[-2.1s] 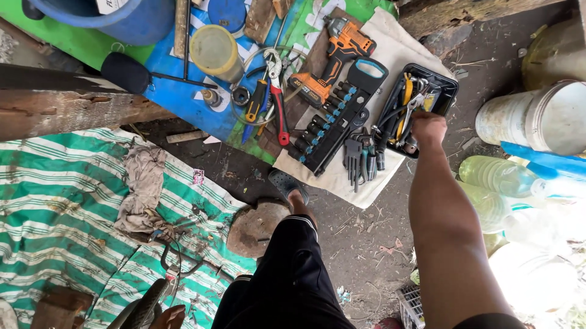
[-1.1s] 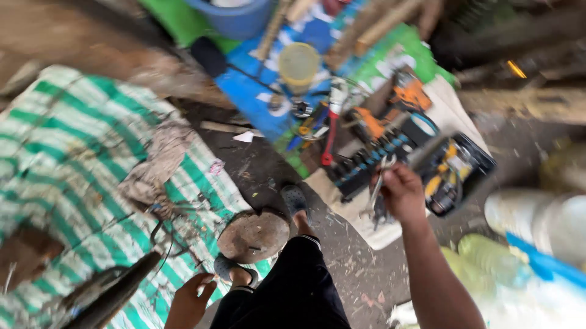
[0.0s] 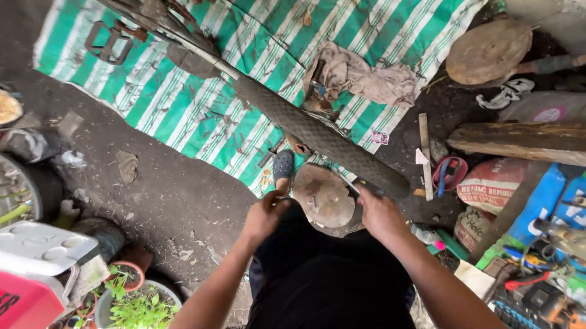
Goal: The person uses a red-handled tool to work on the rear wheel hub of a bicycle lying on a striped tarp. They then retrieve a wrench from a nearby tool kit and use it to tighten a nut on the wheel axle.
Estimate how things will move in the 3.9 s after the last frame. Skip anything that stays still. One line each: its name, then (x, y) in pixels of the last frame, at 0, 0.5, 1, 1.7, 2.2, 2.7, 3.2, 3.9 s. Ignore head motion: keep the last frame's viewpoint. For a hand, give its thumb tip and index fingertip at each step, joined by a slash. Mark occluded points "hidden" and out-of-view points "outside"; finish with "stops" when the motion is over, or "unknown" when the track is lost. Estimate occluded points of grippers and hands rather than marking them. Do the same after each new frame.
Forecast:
small silver open-end wrench: (347, 182) (328, 158) (323, 156) (331, 167) (307, 205) (303, 204) (300, 203) hidden
left hand: (289, 203)/(283, 195) (227, 212)/(224, 212) (224, 199)/(221, 200) (228, 174)/(224, 173) (272, 203)/(287, 163) (274, 202)/(283, 176) (278, 198)/(286, 177) (227, 201)/(222, 192)
right hand: (365, 205)/(353, 189) (349, 171)/(345, 166) (349, 178)/(339, 170) (342, 173)/(349, 179) (334, 228)/(312, 212) (345, 231)/(317, 199) (331, 231)/(317, 213) (346, 185)/(340, 182)

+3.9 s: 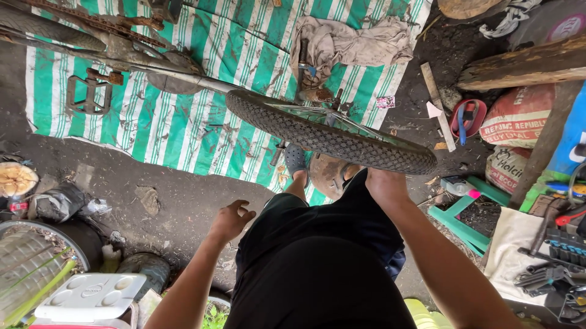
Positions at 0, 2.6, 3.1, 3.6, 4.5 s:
black and teal socket set holder: (566, 249) (566, 249) (566, 249) (566, 249) outside
right hand: (369, 166)/(362, 164) (547, 289)/(555, 301) (562, 310)/(557, 312) (574, 295)/(569, 290) (579, 288)/(574, 284)

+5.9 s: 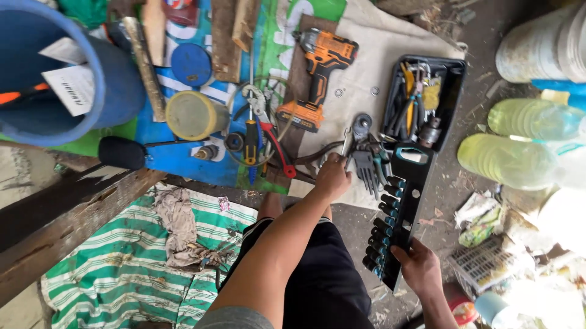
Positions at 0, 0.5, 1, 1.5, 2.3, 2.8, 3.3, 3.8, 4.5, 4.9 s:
large silver open-end wrench: hidden hidden hidden hidden (88, 71) (88, 71) (79, 77) (69, 83) (213, 232) (261, 319)
black and teal socket set holder: (396, 215) (362, 133) (371, 109) stops
white printed paper card: (71, 89) (71, 89) (71, 89) (78, 81) (145, 143) (151, 129) (157, 117) (162, 106) stops
flat dark tool package: (64, 51) (64, 51) (64, 51) (75, 37) (189, 57) (141, 19) stops
left hand: (350, 170)/(345, 158) (158, 150)/(148, 138) (105, 103)/(81, 101) (89, 103)/(88, 96) (137, 176)/(136, 166) (85, 139)/(86, 137) (31, 103)/(36, 92) (69, 109)/(65, 99) outside/(203, 296) outside
right hand: (394, 247)/(395, 247) (360, 164)/(371, 160) (174, 84)/(168, 64) (71, 34)/(65, 24) (178, 68)/(172, 53) (114, 68)/(101, 60) (100, 59)/(101, 54) (23, 66)/(24, 60) (184, 231)/(176, 232) outside

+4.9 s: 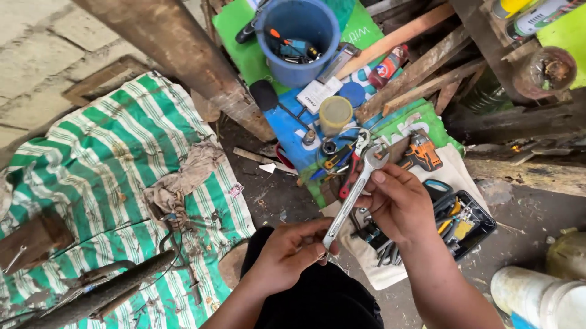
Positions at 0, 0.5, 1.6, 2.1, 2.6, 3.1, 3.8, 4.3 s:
large silver open-end wrench: (353, 197) (315, 225) outside (159, 297) (138, 288) (133, 287) (159, 273) (141, 288)
left hand: (324, 243)/(339, 221) (276, 272)/(280, 254) outside outside outside outside outside outside
right hand: (377, 175)/(366, 175) (351, 210)/(296, 203) outside (150, 313)/(155, 299) (136, 297)/(132, 291) (123, 298)/(124, 295) (157, 279)/(146, 279) (133, 299)/(130, 290)

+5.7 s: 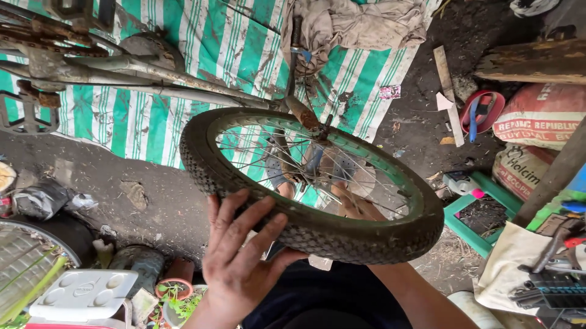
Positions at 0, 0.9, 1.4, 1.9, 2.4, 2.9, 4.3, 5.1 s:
large silver open-end wrench: hidden (411, 132) (363, 135) (368, 133) (365, 128) (502, 146) (327, 187) (329, 192)
bicycle wheel with green rim: (311, 183) (312, 176) (308, 171) (311, 174) (310, 173) (315, 169) stops
left hand: (307, 253)/(281, 219) (307, 246)/(249, 221) (401, 232)/(317, 242) (388, 231)/(299, 232) (379, 231)/(290, 229) (394, 257)/(328, 241) outside/(309, 325) (249, 289)/(258, 284)
right hand: (342, 189)/(346, 188) (442, 153)/(432, 143) (391, 142)/(379, 135) (391, 143)/(378, 133) (391, 136)/(379, 126) (519, 159)/(520, 159) (352, 200)/(339, 183) (355, 213)/(337, 201)

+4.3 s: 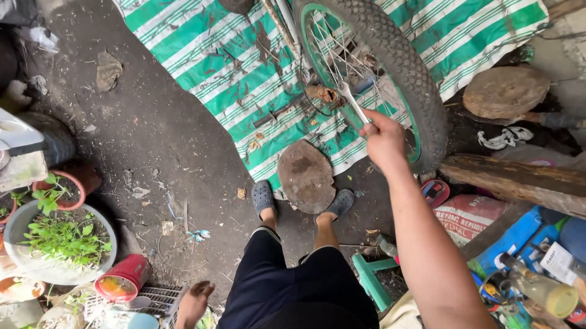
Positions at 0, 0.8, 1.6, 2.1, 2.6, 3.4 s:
large silver open-end wrench: (355, 106) (356, 108) (348, 123) (366, 160) (361, 142) (351, 109)
left hand: (217, 279)/(212, 277) (186, 197)/(191, 204) (212, 162)/(209, 169) (237, 150)/(235, 156) (236, 161)/(231, 167) (239, 171)/(234, 176)
right hand: (370, 124)/(365, 110) (364, 137)/(361, 115) (354, 140)/(351, 131) (376, 182)/(371, 168) (365, 154)/(362, 155) (370, 137)/(361, 119)

